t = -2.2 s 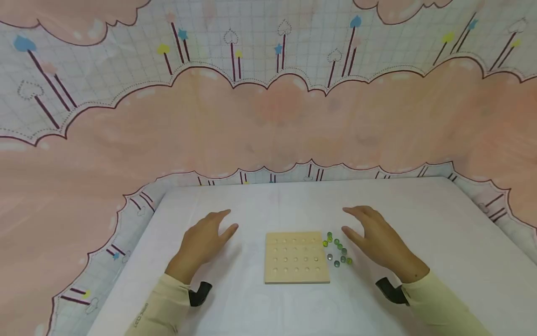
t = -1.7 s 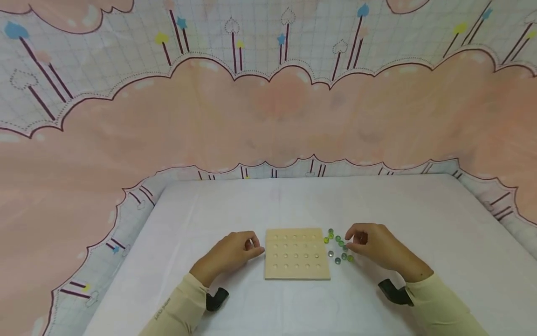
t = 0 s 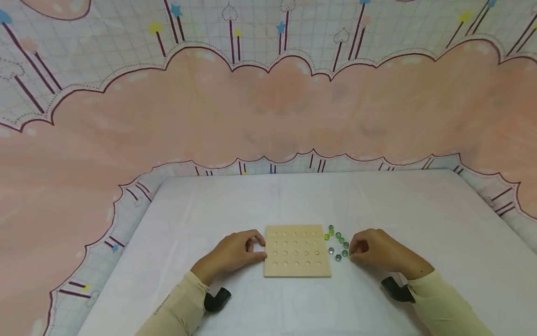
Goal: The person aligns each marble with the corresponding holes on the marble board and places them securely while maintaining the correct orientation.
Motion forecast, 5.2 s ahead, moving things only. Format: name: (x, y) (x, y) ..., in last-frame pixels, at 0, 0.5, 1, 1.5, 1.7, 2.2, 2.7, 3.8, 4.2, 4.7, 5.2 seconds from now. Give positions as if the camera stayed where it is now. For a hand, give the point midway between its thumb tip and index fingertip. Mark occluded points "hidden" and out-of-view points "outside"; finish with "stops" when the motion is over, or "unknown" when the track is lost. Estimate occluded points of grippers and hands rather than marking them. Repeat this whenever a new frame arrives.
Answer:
yellow-green glass marble: (351, 256) (350, 254) (344, 250) (330, 248) (325, 249) (318, 256) (318, 260) stops
right hand: (345, 257) (344, 253) (339, 249) (325, 249) (321, 251) (314, 255) (313, 259) (319, 255) (330, 246) (337, 246) (339, 252)

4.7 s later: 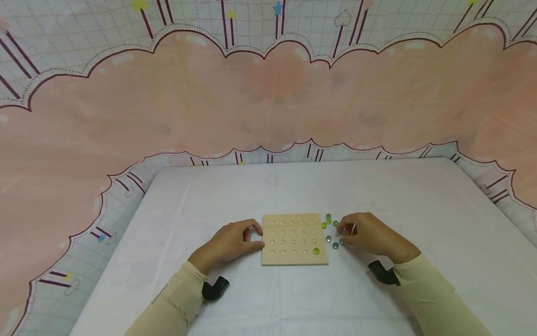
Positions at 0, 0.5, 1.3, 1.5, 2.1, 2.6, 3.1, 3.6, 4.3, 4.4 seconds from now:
dark green glass marble: (342, 243) (341, 242) (335, 239) (330, 239) (319, 240) (315, 241) stops
right hand: (334, 238) (336, 244) (332, 241) (326, 243) (314, 242) (310, 244) (310, 244) (312, 238) (330, 225) (332, 225)

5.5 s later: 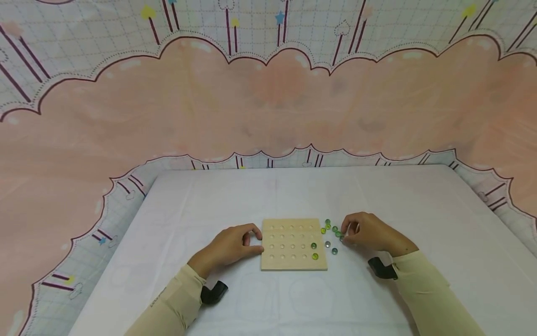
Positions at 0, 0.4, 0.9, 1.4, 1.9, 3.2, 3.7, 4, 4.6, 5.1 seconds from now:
green glass marble: (342, 238) (342, 239) (342, 238) (342, 238) (339, 234) (322, 229) (318, 232) (315, 233) (312, 235) (311, 237)
right hand: (337, 238) (337, 240) (336, 240) (337, 238) (333, 236) (318, 230) (313, 234) (309, 235) (307, 237) (307, 239)

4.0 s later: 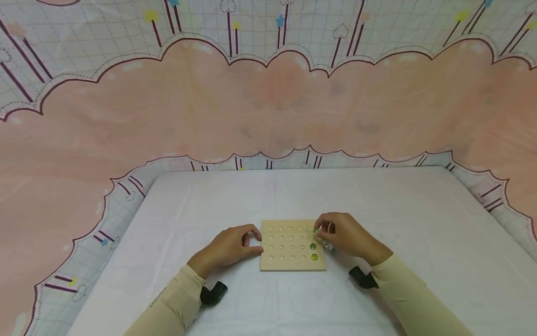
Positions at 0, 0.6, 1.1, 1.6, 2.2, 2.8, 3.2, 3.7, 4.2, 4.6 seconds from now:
right hand: (309, 234) (307, 236) (307, 238) (306, 238) (317, 228) (326, 226) (329, 227) (332, 232) stops

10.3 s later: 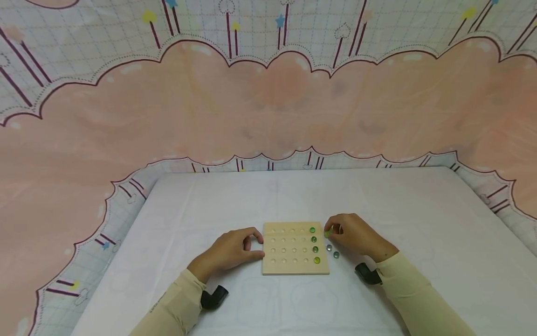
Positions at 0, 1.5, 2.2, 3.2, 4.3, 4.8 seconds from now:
yellow glass marble: (326, 233) (314, 239) (307, 254) (306, 259) stops
right hand: (322, 235) (311, 243) (304, 255) (302, 259) (326, 233) (331, 231)

